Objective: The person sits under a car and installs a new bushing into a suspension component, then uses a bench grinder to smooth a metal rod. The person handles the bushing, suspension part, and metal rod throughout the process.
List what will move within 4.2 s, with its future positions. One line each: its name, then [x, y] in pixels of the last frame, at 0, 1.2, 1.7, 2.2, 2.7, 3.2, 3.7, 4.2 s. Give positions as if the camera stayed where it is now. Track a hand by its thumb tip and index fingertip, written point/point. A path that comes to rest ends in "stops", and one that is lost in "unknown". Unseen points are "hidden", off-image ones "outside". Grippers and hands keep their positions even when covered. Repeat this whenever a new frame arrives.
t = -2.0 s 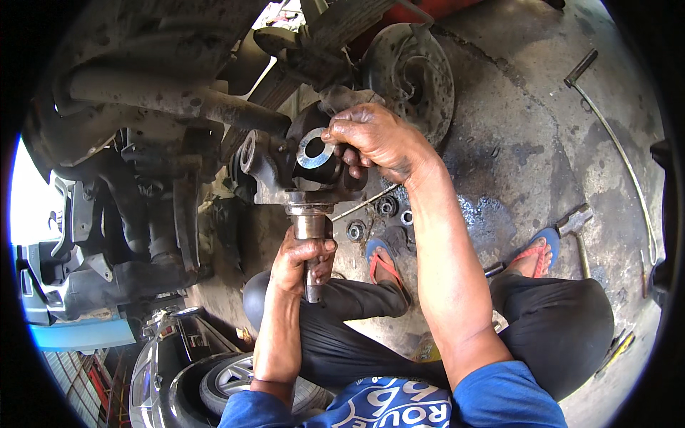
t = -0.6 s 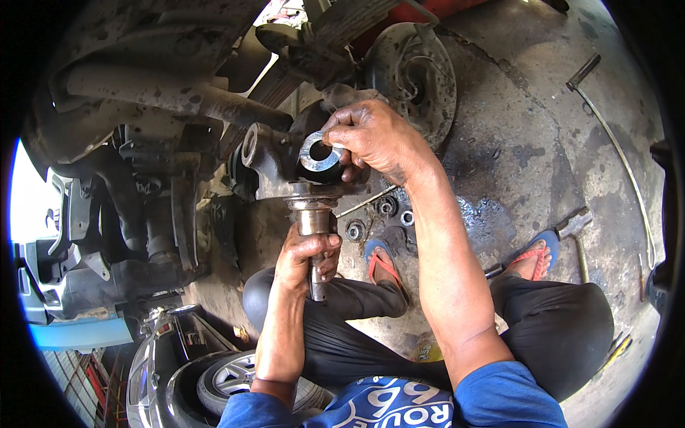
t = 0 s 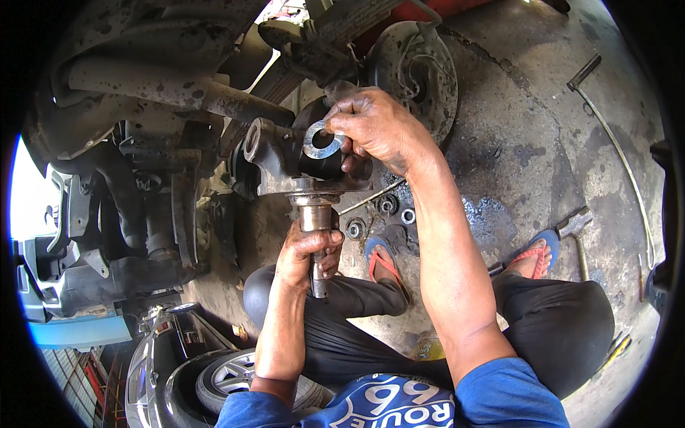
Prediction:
thin metal shim washer: [323, 139] [306, 128] [307, 137] [308, 135] [310, 139] [305, 145] [303, 145] [306, 151]
left hand: [336, 238]/[335, 224] [335, 237]/[334, 223] [338, 239]/[335, 227] [349, 237]/[342, 226] [349, 235]/[346, 228] [349, 238]/[342, 226] [345, 238]/[340, 231] [341, 240]/[339, 226]
right hand: [326, 127]/[324, 134] [295, 113]/[306, 116] [312, 116]/[320, 123] [311, 121]/[327, 133] [325, 128]/[337, 142] [317, 145]/[331, 155] [306, 139]/[319, 153] [307, 142]/[318, 150]

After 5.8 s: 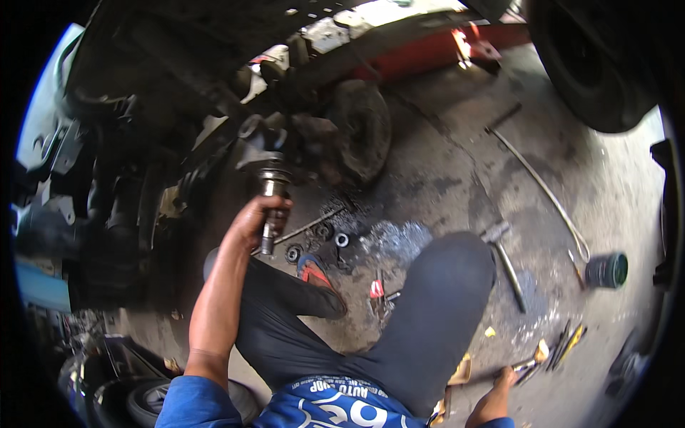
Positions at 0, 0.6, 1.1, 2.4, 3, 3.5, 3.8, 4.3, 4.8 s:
steering knuckle with spindle: [268, 163] [277, 161] [276, 165] [276, 168] [275, 169] [272, 170] [272, 170] [272, 171] [302, 193]
stepped metal driver with hollow end: [524, 368] [445, 23] [339, 124] [325, 144] [327, 149] [315, 156] [319, 156] [313, 162] [363, 109]
left hand: [278, 201]/[284, 204] [297, 205]/[302, 209] [303, 207]/[297, 208] [302, 207]/[295, 206] [302, 209]/[297, 206] [299, 207]/[295, 208] [299, 206]/[294, 208] [299, 204]/[294, 208] [311, 217]/[317, 215]
right hand: [508, 362]/[508, 364] [436, 56]/[442, 45] [324, 146]/[335, 135] [325, 167]/[328, 149] [324, 172]/[328, 150] [322, 174]/[323, 152] [329, 170]/[327, 144] [330, 172]/[323, 148] [340, 132]/[355, 113]

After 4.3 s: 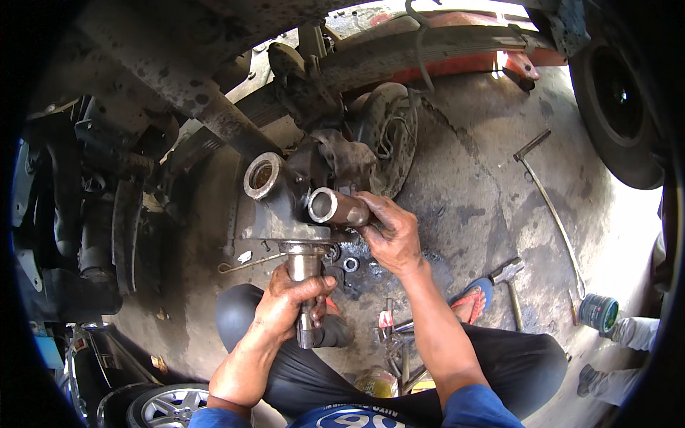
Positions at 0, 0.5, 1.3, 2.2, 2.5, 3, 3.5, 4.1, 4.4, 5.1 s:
steering knuckle with spindle: [291, 227] [328, 252] [355, 248] [368, 240] [369, 242] [376, 243] [365, 260] [359, 273] [306, 248] [318, 263]
stepped metal driver with hollow end: [342, 209] [422, 153] [423, 162] [303, 133] [288, 162] [265, 156] [268, 170] [474, 255] [435, 254] [434, 203]
left hand: [332, 282]/[322, 278] [348, 302]/[351, 288] [354, 296]/[350, 280] [370, 284]/[356, 262] [369, 287]/[358, 266] [373, 289]/[363, 272] [378, 296]/[363, 284] [376, 303]/[362, 286] [324, 263]/[266, 227] [339, 248]/[312, 220]
right hand: [362, 221]/[359, 193] [385, 178]/[405, 150] [383, 190]/[408, 151] [272, 176]/[287, 142] [276, 182]/[285, 152] [245, 182]/[272, 153] [242, 184]/[284, 161] [467, 262]/[500, 238] [468, 252]/[456, 278] [422, 233]/[437, 213]

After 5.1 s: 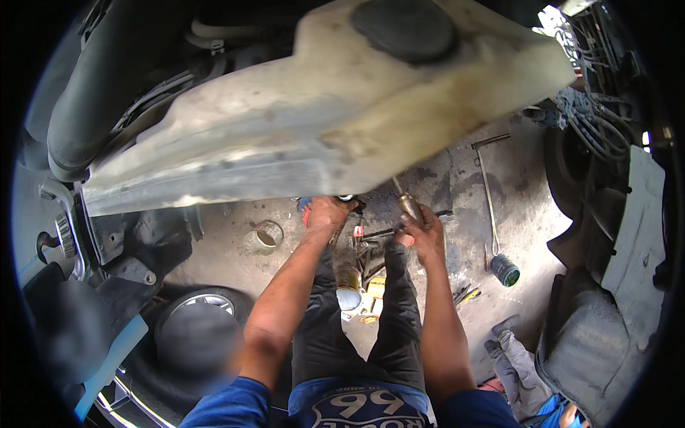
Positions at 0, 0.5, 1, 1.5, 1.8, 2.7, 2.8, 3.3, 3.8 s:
stepped metal driver with hollow end: [408, 205] [413, 181] [388, 183] [388, 191] [387, 194] [381, 205] [376, 205] hidden hidden
left hand: [357, 205]/[340, 184] [352, 206]/[341, 185] [357, 205]/[344, 187] [354, 205]/[340, 186] [354, 206]/[340, 188] [356, 204]/[339, 185] [349, 206]/[332, 187] [352, 210]/[343, 186] [362, 198]/[354, 186]
right hand: [401, 219]/[408, 207] [442, 178]/[436, 178] [416, 169]/[411, 171] [415, 182]/[410, 182] [414, 187]/[409, 187] [410, 201]/[405, 202] [406, 201]/[402, 204] [424, 192]/[419, 186] [422, 141]/[413, 137]

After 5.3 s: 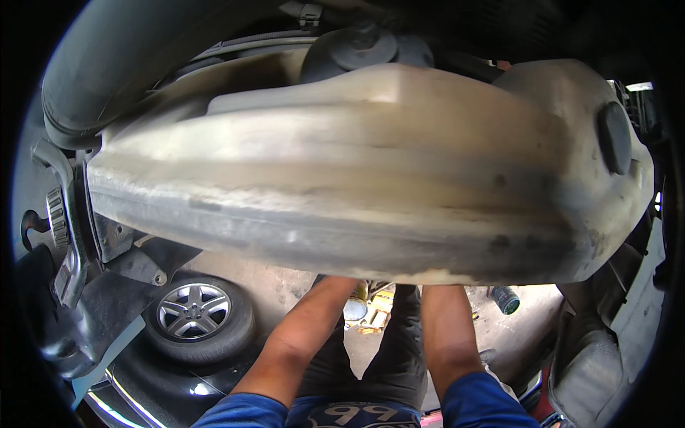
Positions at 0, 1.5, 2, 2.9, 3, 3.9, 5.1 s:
stepped metal driver with hollow end: hidden [434, 282] [406, 211] [390, 201] [388, 197] [408, 213] [439, 226]
left hand: [387, 220]/[378, 207] [339, 212]/[340, 205] [340, 176]/[347, 180] [340, 183]/[345, 184] [343, 181]/[347, 185] [359, 181]/[359, 187] [377, 188]/[356, 188]
right hand: [458, 214]/[452, 209] [427, 287]/[437, 281] [395, 217]/[399, 207] [383, 213]/[390, 191] [384, 212]/[389, 191] [439, 213]/[439, 214] [458, 216]/[461, 217]

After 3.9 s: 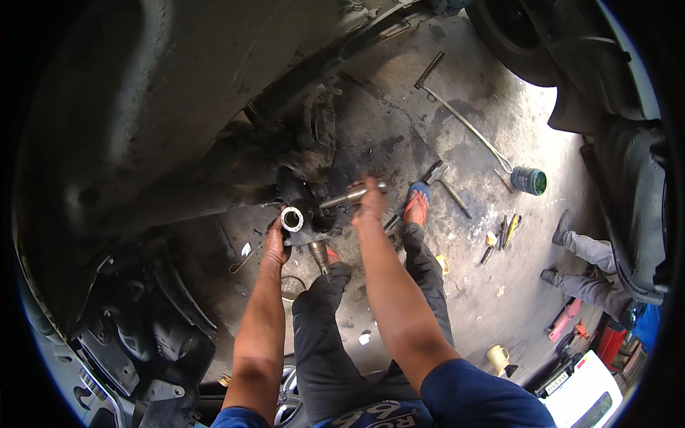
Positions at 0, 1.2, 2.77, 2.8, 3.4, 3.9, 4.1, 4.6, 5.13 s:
stepped metal driver with hollow end: [351, 196] [382, 184] [443, 347] [439, 350] [411, 330] [430, 276] [445, 245] [459, 251] [459, 251]
steel kingpin rod: hidden hidden hidden hidden [406, 264] [406, 264] [406, 264] [409, 262] [438, 369]
left hand: [282, 211]/[294, 211] [301, 202]/[296, 213] [278, 318]/[274, 308] [273, 318]/[268, 308] [319, 304]/[315, 293] [336, 292]/[337, 279] [352, 285]/[355, 271] [372, 298]/[372, 285] [446, 358]/[441, 341]
right hand: [372, 173]/[375, 173] [380, 162]/[386, 160] [440, 326]/[448, 330] [435, 335]/[440, 339] [405, 337]/[415, 330] [428, 285]/[432, 281] [439, 262]/[450, 257] [403, 264]/[408, 265] [426, 381]/[432, 361]

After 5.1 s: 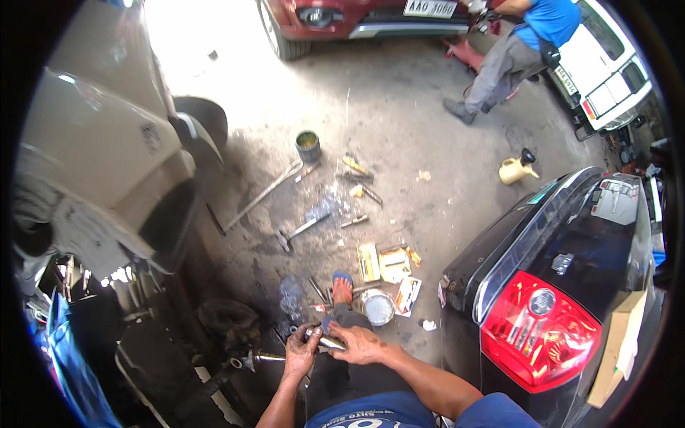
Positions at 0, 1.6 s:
steel kingpin rod: [326, 340] [361, 38]
left hand: [320, 331]/[319, 324] [363, 54]/[350, 60]
right hand: [334, 351]/[334, 335] [369, 37]/[364, 38]

